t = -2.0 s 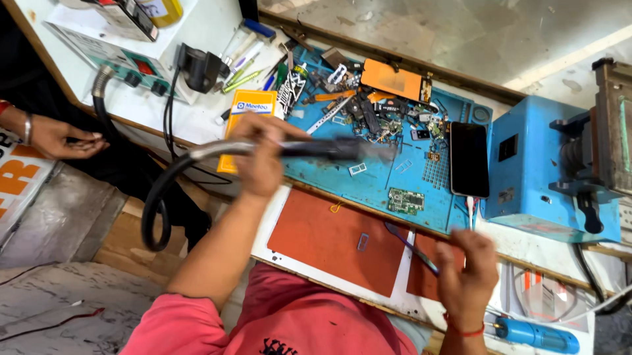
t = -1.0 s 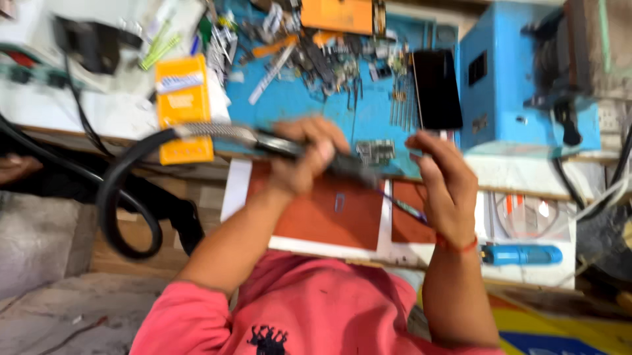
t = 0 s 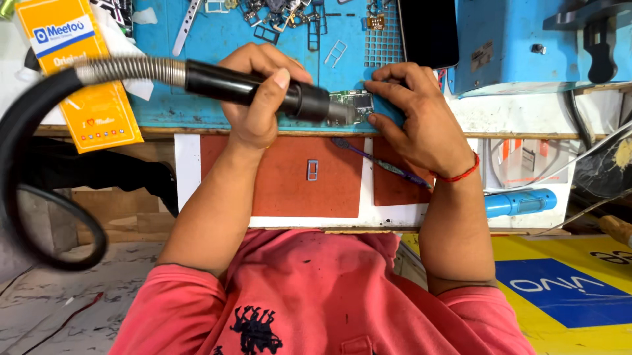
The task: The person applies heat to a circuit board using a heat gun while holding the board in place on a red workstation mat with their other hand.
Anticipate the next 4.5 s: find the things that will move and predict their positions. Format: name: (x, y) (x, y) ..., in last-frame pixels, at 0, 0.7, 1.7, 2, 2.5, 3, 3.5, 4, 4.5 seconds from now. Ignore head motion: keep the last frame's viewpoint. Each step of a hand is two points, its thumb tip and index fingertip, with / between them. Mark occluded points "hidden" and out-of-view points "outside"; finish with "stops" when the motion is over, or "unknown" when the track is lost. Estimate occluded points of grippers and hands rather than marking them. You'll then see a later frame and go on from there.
black hot air gun with hose: (262, 92) (254, 95) (277, 105) (262, 97) (257, 100) (253, 94) (257, 98) (252, 94) (262, 97)
left hand: (279, 70)/(275, 80) (271, 74)/(269, 82) (295, 83)/(290, 95) (279, 78)/(277, 91) (268, 80)/(270, 90) (270, 73)/(270, 88) (270, 72)/(270, 87) (264, 66)/(269, 79) (277, 76)/(278, 89)

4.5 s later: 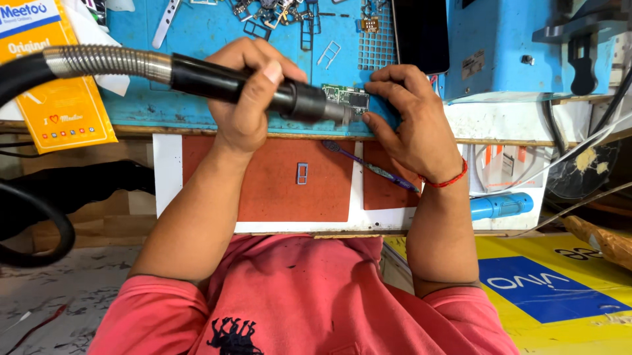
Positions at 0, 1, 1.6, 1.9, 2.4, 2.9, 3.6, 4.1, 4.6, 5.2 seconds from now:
black hot air gun with hose: (252, 89) (242, 84) (249, 87) (248, 86) (237, 85) (244, 86) (251, 96) (246, 99) (240, 92) (241, 91)
left hand: (270, 67)/(269, 81) (258, 58)/(260, 72) (265, 60)/(264, 72) (263, 60)/(262, 73) (261, 61)/(264, 72) (265, 64)/(263, 75) (270, 74)/(268, 85) (270, 78)/(266, 89) (264, 72)/(262, 83) (265, 65)/(263, 78)

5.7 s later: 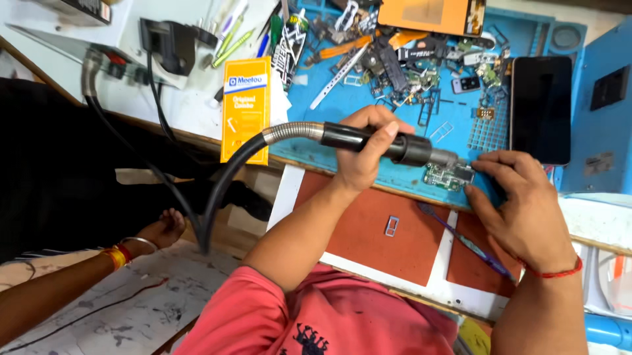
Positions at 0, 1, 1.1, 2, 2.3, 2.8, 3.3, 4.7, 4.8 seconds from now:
black hot air gun with hose: (379, 144) (363, 150) (357, 137) (365, 150) (367, 147) (364, 146) (363, 145) (368, 161) (359, 143)
left hand: (391, 124)/(391, 138) (380, 131)/(375, 139) (375, 122)/(373, 130) (386, 133)/(379, 141) (386, 130)/(381, 137) (378, 129)/(374, 137) (382, 130)/(374, 139) (382, 140)/(376, 151) (376, 130)/(372, 138)
right hand: (469, 190)/(477, 164) (460, 177)/(464, 151) (459, 179)/(463, 153) (460, 179)/(464, 156) (460, 179)/(462, 155) (458, 176)/(462, 152) (457, 178)/(463, 155) (461, 188)/(463, 162) (457, 183)/(461, 158)

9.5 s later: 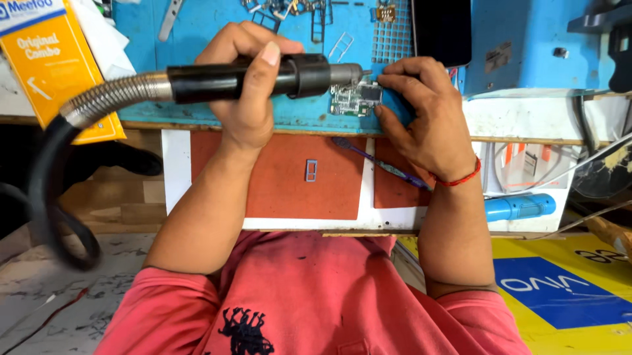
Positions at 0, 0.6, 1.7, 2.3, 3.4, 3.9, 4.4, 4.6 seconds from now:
black hot air gun with hose: (253, 80) (248, 85) (249, 74) (250, 74) (246, 77) (258, 77) (262, 86) (265, 88)
left hand: (273, 55)/(272, 68) (268, 57)/(264, 75) (265, 47)/(266, 58) (268, 44)/(268, 60) (265, 39)/(267, 55) (280, 47)/(276, 70) (289, 57)/(281, 69) (289, 64)/(283, 74)
right hand: (380, 110)/(381, 80) (377, 109)/(379, 79) (379, 109)/(382, 79) (379, 110)/(382, 80) (381, 109)/(383, 80) (412, 95)/(549, 86) (391, 95)/(396, 61) (384, 107)/(382, 55)

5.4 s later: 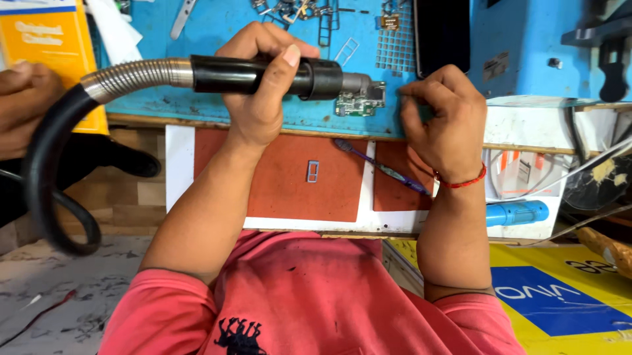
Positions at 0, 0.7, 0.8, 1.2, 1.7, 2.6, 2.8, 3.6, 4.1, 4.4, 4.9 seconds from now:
black hot air gun with hose: (272, 77) (274, 82) (268, 83) (271, 90) (265, 93) (271, 84) (271, 86) (267, 91) (263, 89) (263, 87) (267, 83)
left hand: (295, 41)/(289, 55) (299, 59)/(293, 71) (296, 51)/(288, 67) (293, 70)/(289, 78) (286, 69)/(281, 81) (294, 64)/(289, 72) (292, 65)/(288, 74) (285, 67)/(279, 76) (290, 64)/(280, 75) (283, 57)/(277, 68) (286, 61)/(280, 74)
right hand: (407, 96)/(405, 91) (384, 115)/(383, 81) (382, 116)/(382, 81) (379, 114)/(382, 82) (383, 113)/(387, 88) (385, 113)/(387, 84) (381, 111)/(386, 84) (377, 112)/(382, 86) (380, 109)/(384, 81) (380, 109)/(384, 81) (379, 110)/(379, 78)

